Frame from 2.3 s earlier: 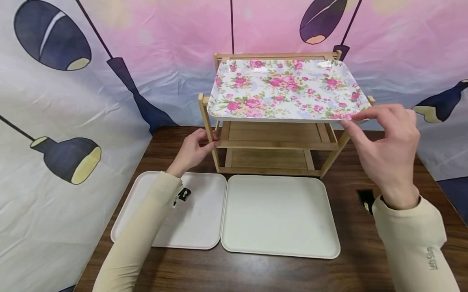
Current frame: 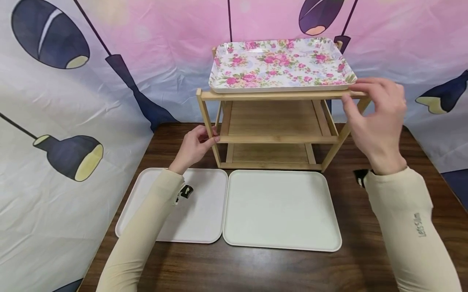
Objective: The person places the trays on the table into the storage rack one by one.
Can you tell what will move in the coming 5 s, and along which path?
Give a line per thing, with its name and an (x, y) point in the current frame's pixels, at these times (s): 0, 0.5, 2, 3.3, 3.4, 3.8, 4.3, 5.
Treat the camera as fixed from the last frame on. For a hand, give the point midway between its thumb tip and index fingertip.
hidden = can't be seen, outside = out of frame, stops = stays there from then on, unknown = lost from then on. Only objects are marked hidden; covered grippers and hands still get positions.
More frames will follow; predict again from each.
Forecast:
pale greenish-white tray: (281, 208) (281, 208) (280, 209) (282, 204) (282, 204) (283, 204) (286, 204) (290, 188)
right hand: (342, 90) (341, 173) (331, 232) (334, 226) (334, 226) (337, 227) (348, 227) (363, 214)

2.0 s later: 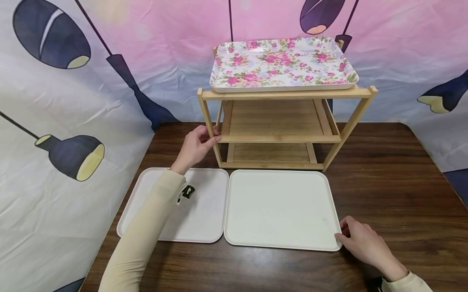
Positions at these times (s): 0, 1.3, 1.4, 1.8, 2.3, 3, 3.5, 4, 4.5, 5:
pale greenish-white tray: (282, 208) (283, 204) (283, 204) (285, 204) (288, 203) (292, 188) (287, 163) (283, 144) (281, 137) (280, 129)
right hand: (333, 232) (335, 226) (335, 226) (339, 227) (349, 227) (365, 213) (357, 187) (348, 167) (342, 157) (336, 149)

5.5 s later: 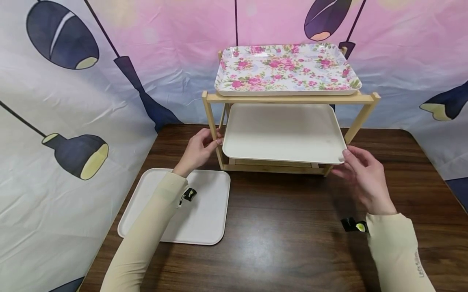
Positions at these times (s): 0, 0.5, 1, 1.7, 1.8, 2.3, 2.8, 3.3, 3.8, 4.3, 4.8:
pale greenish-white tray: (284, 131) (284, 130) (283, 127) (279, 121) stops
left hand: (215, 139) (215, 139) (215, 138) (215, 138) (215, 138) (215, 138) (215, 138) (215, 138) (215, 137) (195, 158) (131, 195)
right hand: (338, 151) (323, 167) (319, 159) (314, 148) (314, 147) (313, 142) (312, 141) (315, 141) (351, 131) (342, 136) (340, 137)

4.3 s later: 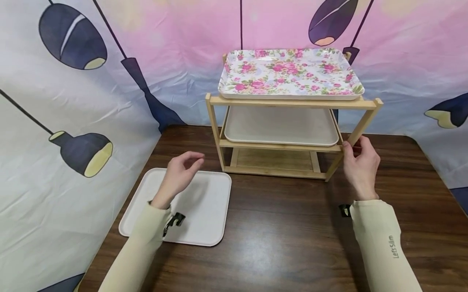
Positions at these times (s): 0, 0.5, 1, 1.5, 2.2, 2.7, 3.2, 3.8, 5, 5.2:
pale pinkish-white tray: (180, 206) (180, 206) (180, 205) (179, 205) (180, 201) (187, 200) (210, 205) (248, 209) (278, 190) (278, 183)
left hand: (197, 159) (133, 194) (118, 209) (118, 209) (117, 200) (128, 196) (155, 200) (190, 210) (225, 195) (227, 189)

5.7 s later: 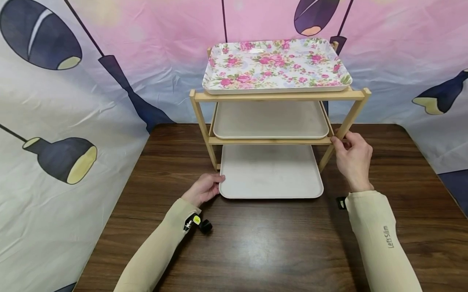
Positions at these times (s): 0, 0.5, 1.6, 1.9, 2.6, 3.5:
pale pinkish-white tray: (270, 167) (269, 165) (270, 165) (270, 164) (268, 155) (268, 151)
left hand: (221, 176) (220, 173) (231, 193) (230, 194) (229, 178) (231, 169)

